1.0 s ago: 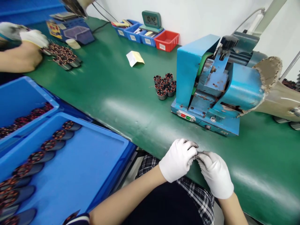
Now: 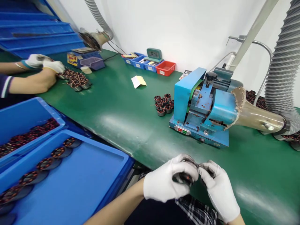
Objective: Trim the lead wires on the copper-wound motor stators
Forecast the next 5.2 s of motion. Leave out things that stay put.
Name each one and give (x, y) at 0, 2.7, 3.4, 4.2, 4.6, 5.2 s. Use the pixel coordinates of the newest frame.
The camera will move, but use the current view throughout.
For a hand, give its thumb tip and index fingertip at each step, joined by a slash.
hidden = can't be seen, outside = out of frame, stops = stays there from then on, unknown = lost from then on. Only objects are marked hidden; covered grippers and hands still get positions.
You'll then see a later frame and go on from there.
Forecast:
copper-wound motor stator: (185, 176) (197, 170) (197, 173) (164, 148) (173, 152) (250, 145)
yellow-handled cutting pliers: hidden hidden (206, 184) (220, 162) outside (295, 195)
left hand: (191, 185)/(195, 184) (197, 174)/(200, 172) (197, 174)/(199, 173) (166, 147)/(167, 149) (175, 152)/(176, 154) (255, 169)/(262, 172)

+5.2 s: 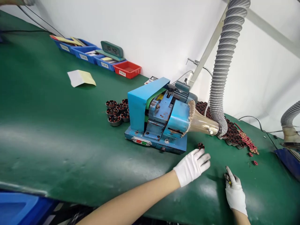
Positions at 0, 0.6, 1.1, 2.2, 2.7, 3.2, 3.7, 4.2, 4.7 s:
copper-wound motor stator: (201, 148) (185, 173) (178, 167) hidden hidden hidden hidden hidden hidden
copper-wound motor stator: (114, 120) (114, 120) (114, 120) (114, 120) (113, 120) (125, 173) (145, 181) (145, 183) (142, 183)
yellow-handled cutting pliers: (228, 179) (197, 173) (190, 167) hidden hidden hidden (208, 169) stops
left hand: (203, 168)/(208, 168) (186, 189)/(189, 173) (184, 183)/(186, 169) (146, 161)/(150, 159) (118, 125)/(108, 115) (126, 180)/(128, 162) (152, 188)/(149, 165) (152, 195)/(150, 168) (148, 192)/(149, 169)
right hand: (227, 179)/(227, 168) (191, 170)/(189, 167) (183, 165)/(182, 164) unknown

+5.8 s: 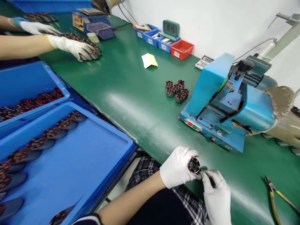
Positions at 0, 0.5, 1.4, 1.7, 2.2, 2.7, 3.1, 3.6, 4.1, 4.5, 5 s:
copper-wound motor stator: (194, 165) (191, 163) (197, 167) (198, 167) (200, 166) (201, 165) (197, 166) (200, 163) (200, 165) stops
left hand: (202, 175)/(196, 159) (196, 174)/(199, 153) (221, 211)/(223, 163) (199, 171)/(209, 159) (199, 172)/(202, 168) (199, 169)/(208, 160) (201, 177)/(208, 160) (198, 171)/(199, 171) (198, 171)/(200, 172) (198, 172)/(200, 171) (202, 182)/(204, 159)
right hand: (203, 171)/(202, 174) (204, 169)/(205, 162) (195, 176)/(192, 164) (202, 171)/(197, 165) (202, 165)/(205, 178) (206, 164)/(204, 171) (202, 171)/(199, 164) (210, 165)/(210, 174) (214, 173)/(217, 165) (208, 171)/(201, 171) (216, 172)/(204, 167)

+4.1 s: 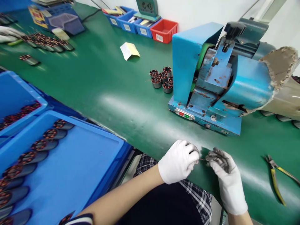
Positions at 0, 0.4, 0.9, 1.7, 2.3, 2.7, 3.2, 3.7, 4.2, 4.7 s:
copper-wound motor stator: (194, 155) (194, 156) (191, 155) (196, 169) (187, 168) (186, 159) (182, 157) (191, 156) (191, 161) (191, 158)
yellow-handled cutting pliers: (273, 166) (273, 166) (273, 166) (273, 166) (273, 166) (273, 166) (273, 172) (274, 178) (200, 173) (209, 168)
left hand: (194, 160)/(196, 161) (193, 161)/(196, 160) (198, 171)/(198, 148) (198, 176)/(207, 156) (191, 180)/(198, 177) (188, 163)/(192, 153) (186, 172)/(191, 152) (192, 161)/(196, 160) (193, 161)/(193, 161) (192, 156)/(194, 156)
right hand: (210, 160)/(214, 152) (203, 159)/(197, 160) (211, 159)/(198, 156) (205, 165)/(204, 170) (200, 160)/(198, 165) (192, 157)/(193, 164) unknown

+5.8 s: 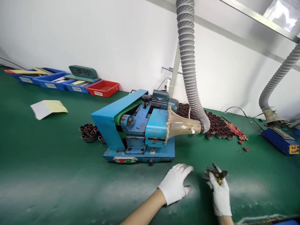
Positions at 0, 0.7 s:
yellow-handled cutting pliers: (219, 177) (186, 170)
left hand: (189, 190)/(193, 171) (181, 176)/(191, 171)
right hand: (210, 172)/(212, 165) (182, 171)/(182, 167)

